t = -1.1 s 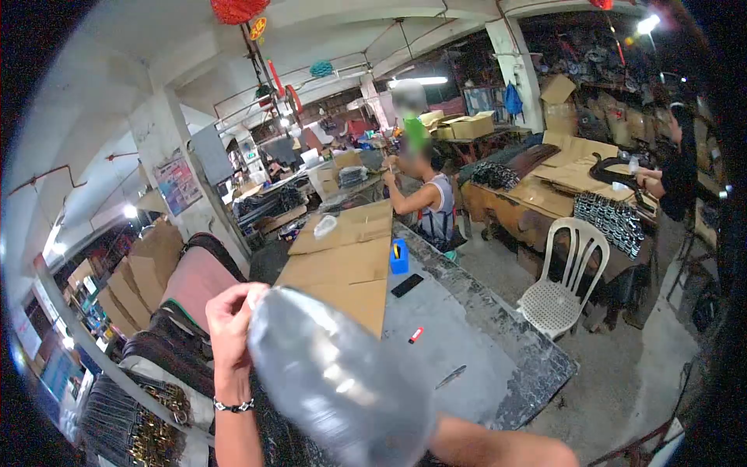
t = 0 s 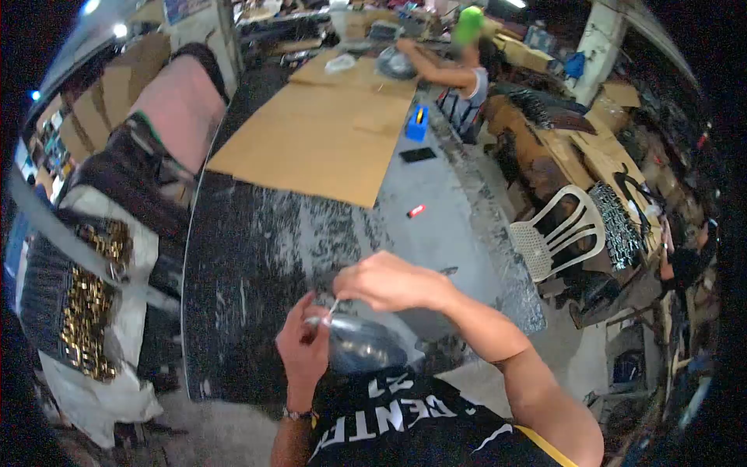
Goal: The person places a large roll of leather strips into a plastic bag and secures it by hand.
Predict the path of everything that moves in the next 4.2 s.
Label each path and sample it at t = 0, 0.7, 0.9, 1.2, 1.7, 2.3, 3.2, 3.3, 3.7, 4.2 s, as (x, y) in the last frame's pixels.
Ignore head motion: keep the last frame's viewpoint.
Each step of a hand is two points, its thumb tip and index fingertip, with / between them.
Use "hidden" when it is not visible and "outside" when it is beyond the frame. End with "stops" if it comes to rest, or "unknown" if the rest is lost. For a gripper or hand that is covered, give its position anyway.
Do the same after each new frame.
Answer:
clear plastic bag with a roll of dark leather strips: (364, 344) (340, 335) (339, 337) (339, 346) (333, 371) (338, 359) (363, 357) (358, 358) (364, 356) (357, 353)
left hand: (323, 316)/(313, 296) (318, 296)/(305, 288) (314, 299)/(303, 293) (313, 305)/(300, 295) (323, 329)/(312, 307) (336, 315)/(328, 291) (361, 313)/(353, 296) (357, 312)/(348, 297) (359, 323)/(352, 308) (356, 324)/(350, 311)
right hand: (353, 298)/(348, 294) (329, 314)/(331, 300) (327, 314)/(328, 301) (323, 315)/(326, 304) (334, 331)/(338, 320) (349, 318)/(350, 313) (371, 326)/(379, 321) (366, 326)/(373, 319) (356, 316)/(361, 306) (354, 316)/(359, 313)

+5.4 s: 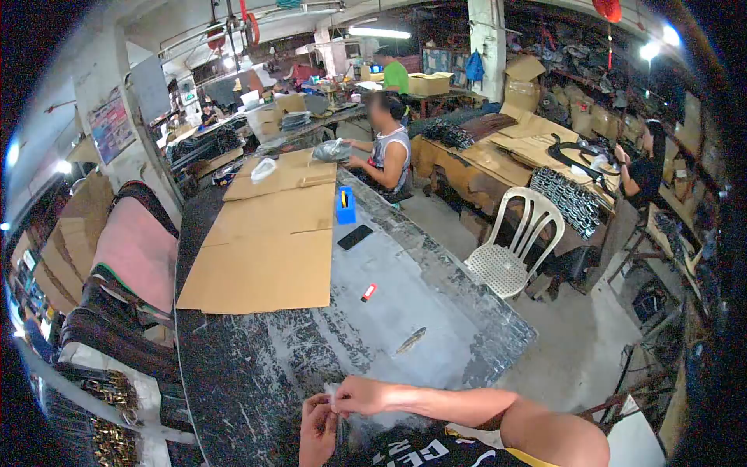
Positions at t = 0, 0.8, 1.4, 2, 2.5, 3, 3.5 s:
clear plastic bag with a roll of dark leather strips: (360, 432) (366, 434) (361, 428) (333, 415) (321, 423) (328, 416) (327, 417)
left hand: (340, 413)/(339, 407) (344, 414)/(338, 399) (342, 418)/(331, 403) (309, 405)/(305, 397) (277, 397)/(278, 391) (293, 406)/(275, 394) (305, 416)/(290, 403)
right hand: (332, 408)/(346, 414) (336, 404)/(345, 409) (331, 407)/(348, 417) (331, 390)/(329, 389) (352, 399)/(356, 392) (352, 396)/(352, 375) (336, 407)/(330, 384)

